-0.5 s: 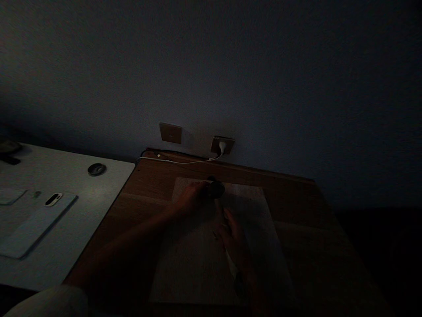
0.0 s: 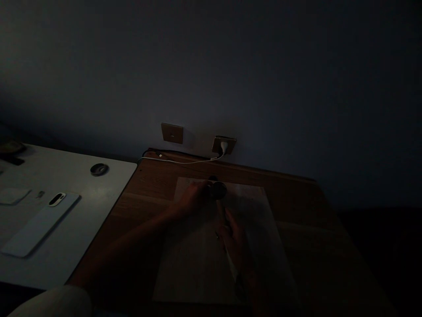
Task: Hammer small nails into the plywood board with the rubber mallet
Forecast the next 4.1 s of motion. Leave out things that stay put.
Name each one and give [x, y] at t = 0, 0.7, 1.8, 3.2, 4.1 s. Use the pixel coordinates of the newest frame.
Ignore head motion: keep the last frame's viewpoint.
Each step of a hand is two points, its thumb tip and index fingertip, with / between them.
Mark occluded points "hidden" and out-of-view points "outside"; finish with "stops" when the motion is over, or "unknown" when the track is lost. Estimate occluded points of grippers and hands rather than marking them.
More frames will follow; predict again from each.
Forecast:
rubber mallet with black head and pale handle: [225, 226] [241, 231] [230, 228] [241, 229] [245, 238]
left hand: [206, 195]/[212, 187] [212, 239]/[212, 240] [199, 192]/[203, 192] [205, 197]/[209, 190] [199, 197]/[203, 198]
right hand: [219, 223]/[220, 209] [235, 230]/[237, 217] [225, 225]/[226, 213] [233, 220]/[232, 215] [239, 231]/[236, 227]

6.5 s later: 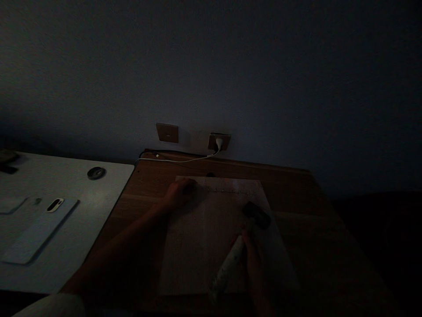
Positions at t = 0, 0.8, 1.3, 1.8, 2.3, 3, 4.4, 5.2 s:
rubber mallet with black head and pale handle: [240, 243] [239, 242] [241, 223] stops
plywood board: [223, 231] [223, 231] [258, 230] [306, 233] [285, 228] [229, 213] [224, 209] [224, 209]
left hand: [192, 192]/[196, 184] [167, 209]/[171, 198] [210, 236]/[219, 218] [250, 251]/[264, 244] [231, 242]/[244, 235] [181, 210]/[187, 206] [197, 178]/[202, 178] [202, 176]/[205, 178]
right hand: [243, 232]/[239, 233] [243, 243]/[245, 239] [294, 254]/[286, 240] unknown

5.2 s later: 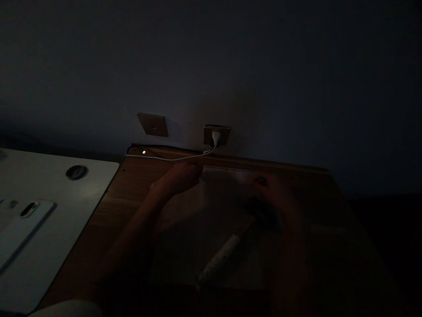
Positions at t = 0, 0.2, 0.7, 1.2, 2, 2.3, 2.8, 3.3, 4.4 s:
small metal nail: hidden [201, 175] hidden hidden hidden hidden hidden [213, 176] [222, 175]
small metal nail: hidden hidden hidden hidden hidden hidden hidden [238, 179] [227, 178]
left hand: [194, 177]/[198, 179] [195, 177]/[201, 177] [196, 175]/[199, 178] [197, 177]/[200, 181] [197, 178]/[201, 182] [199, 177]/[200, 181] [200, 177]/[200, 179] [210, 183]/[215, 183] [219, 182]/[225, 181]
right hand: [251, 182]/[249, 183] [250, 179]/[250, 180] [251, 177]/[245, 178] [245, 183]/[239, 183] [243, 183]/[240, 183] [244, 184]/[240, 183] [246, 184]/[240, 183] [237, 183]/[233, 180] [226, 182]/[223, 178]

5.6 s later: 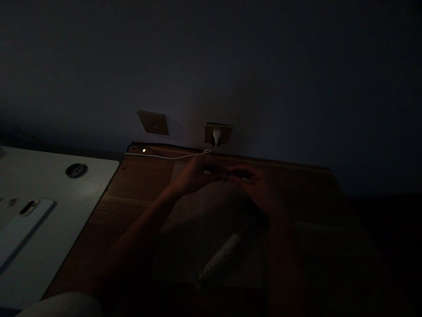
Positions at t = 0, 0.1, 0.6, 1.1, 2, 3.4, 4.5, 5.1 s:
small metal nail: [222, 172] [223, 172] [227, 169] [225, 173] [230, 168] [231, 167] stops
small metal nail: [226, 173] [227, 173] [231, 170] [227, 175] [233, 170] [234, 168] [234, 165] [234, 165]
left hand: [232, 178]/[226, 176] [232, 178]/[226, 175] [232, 173]/[228, 172] [225, 175]/[222, 173] [235, 170]/[227, 169] [234, 166]/[236, 162] [231, 164]/[230, 162] [231, 165]/[231, 163]
right hand: [228, 177]/[226, 171] [228, 176]/[227, 170] [230, 173]/[229, 168] [227, 175]/[223, 169] [232, 172]/[232, 166] [233, 165]/[237, 160] [234, 163]/[231, 158] [234, 166]/[235, 160]

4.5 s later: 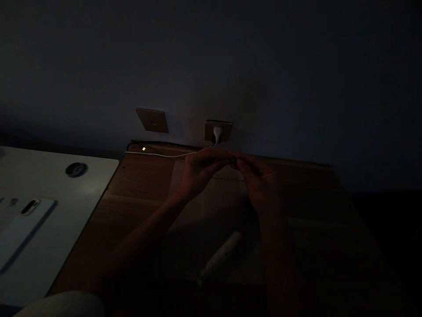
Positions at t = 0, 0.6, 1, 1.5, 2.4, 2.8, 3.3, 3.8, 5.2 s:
small metal nail: [233, 161] [233, 161] [233, 163] [227, 165] [220, 168] [215, 157] [215, 160] [219, 161] [220, 167]
left hand: [232, 162]/[231, 159] [232, 163]/[232, 160] [234, 165]/[234, 162] [231, 167]/[229, 163] [216, 173]/[219, 178] [213, 162]/[212, 169] [211, 165]/[212, 169] [218, 164]/[218, 170] [224, 174]/[218, 180]
right hand: [235, 160]/[232, 155] [235, 163]/[236, 158] [234, 165]/[237, 158] [229, 166]/[230, 159] [224, 170]/[220, 166] [222, 176]/[216, 174] [221, 176]/[215, 175] [225, 170]/[221, 168] [221, 172]/[216, 163]

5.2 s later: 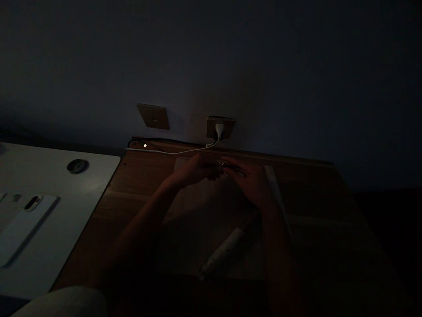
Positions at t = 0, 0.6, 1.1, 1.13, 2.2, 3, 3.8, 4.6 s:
small metal nail: [222, 164] [227, 161] [232, 159] [233, 159] [236, 161] [233, 165] [226, 158] [228, 153]
left hand: [225, 171]/[220, 177] [231, 162]/[227, 170] [234, 163]/[232, 155] [235, 164]/[233, 156] [235, 161]/[232, 160] [232, 168]/[228, 164] [226, 159]/[222, 156] [230, 157]/[224, 153]
right hand: [223, 169]/[218, 160] [229, 163]/[224, 159] [233, 160]/[232, 155] [233, 160]/[232, 155] [239, 160]/[238, 155] [237, 163]/[237, 160] [237, 166]/[237, 162] [234, 158]/[233, 156]

